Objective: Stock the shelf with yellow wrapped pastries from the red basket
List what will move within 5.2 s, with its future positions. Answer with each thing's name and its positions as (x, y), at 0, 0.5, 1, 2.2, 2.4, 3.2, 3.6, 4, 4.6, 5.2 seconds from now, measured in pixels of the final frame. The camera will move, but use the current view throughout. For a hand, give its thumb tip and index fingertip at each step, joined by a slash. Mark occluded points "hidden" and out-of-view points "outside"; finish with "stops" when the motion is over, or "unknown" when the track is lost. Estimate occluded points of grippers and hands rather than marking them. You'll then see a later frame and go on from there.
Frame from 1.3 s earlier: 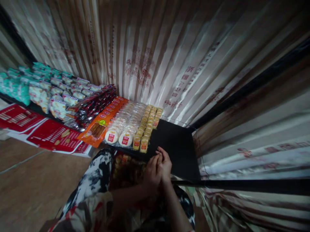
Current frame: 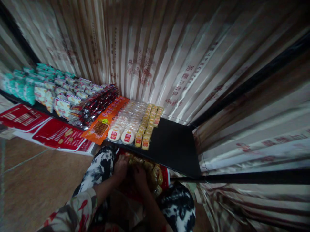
yellow wrapped pastry: hidden (136, 174) (150, 166) (159, 125) (158, 124) (156, 126) stops
left hand: (124, 162)/(128, 161) (134, 179)/(138, 178) (142, 185)/(148, 178) (163, 133)/(160, 127) (161, 134)/(159, 128) unknown

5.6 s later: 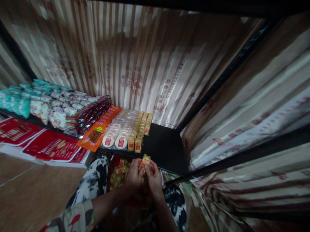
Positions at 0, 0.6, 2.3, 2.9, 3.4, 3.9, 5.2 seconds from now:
yellow wrapped pastry: (145, 162) (151, 140) (146, 133) stops
left hand: (143, 167)/(143, 163) (152, 148)/(151, 143) (154, 143)/(153, 138) (127, 169)/(128, 166) unknown
right hand: (146, 165)/(148, 160) (152, 141)/(153, 138) (150, 140)/(151, 136) (134, 166)/(132, 164) (128, 170)/(125, 166) (130, 174)/(126, 170) (144, 174)/(143, 170)

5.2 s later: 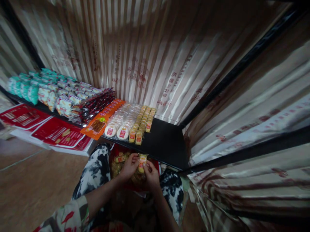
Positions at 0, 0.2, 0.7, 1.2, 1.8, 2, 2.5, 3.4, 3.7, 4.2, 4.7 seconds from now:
yellow wrapped pastry: (142, 161) (144, 156) (150, 142) (150, 130) stops
left hand: (138, 161)/(139, 157) (139, 159)/(142, 155) (146, 152)/(150, 146) (152, 140)/(151, 134) (151, 139)/(149, 134) (152, 140)/(149, 134) (149, 148)/(148, 142) (146, 147)/(147, 142) (146, 149)/(147, 144) (144, 148)/(144, 143) (139, 160)/(143, 161)
right hand: (144, 164)/(142, 161) (146, 157)/(145, 154) (151, 145)/(150, 142) (151, 132)/(151, 130) (150, 131)/(151, 128) (150, 132)/(153, 129) (149, 137)/(150, 132) (148, 133)/(150, 133) (149, 131)/(149, 132) (149, 131)/(148, 131) (148, 140)/(147, 138)

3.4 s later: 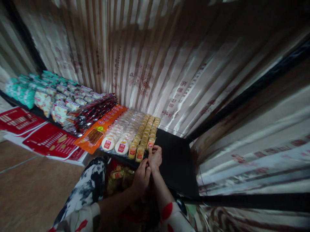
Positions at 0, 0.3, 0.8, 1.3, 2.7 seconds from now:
left hand: (148, 167)/(148, 160) (147, 169)/(149, 162) (145, 168)/(146, 159) (138, 183)/(143, 184) (122, 174)/(122, 170)
right hand: (151, 147)/(153, 147) (151, 146)/(151, 146) (151, 145)/(151, 145) (151, 158)/(149, 154) (128, 180)/(127, 174)

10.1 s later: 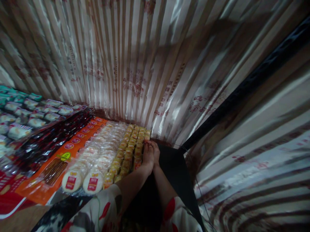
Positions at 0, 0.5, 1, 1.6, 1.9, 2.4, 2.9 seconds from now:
yellow wrapped pastry: hidden hidden hidden hidden hidden (109, 224) outside

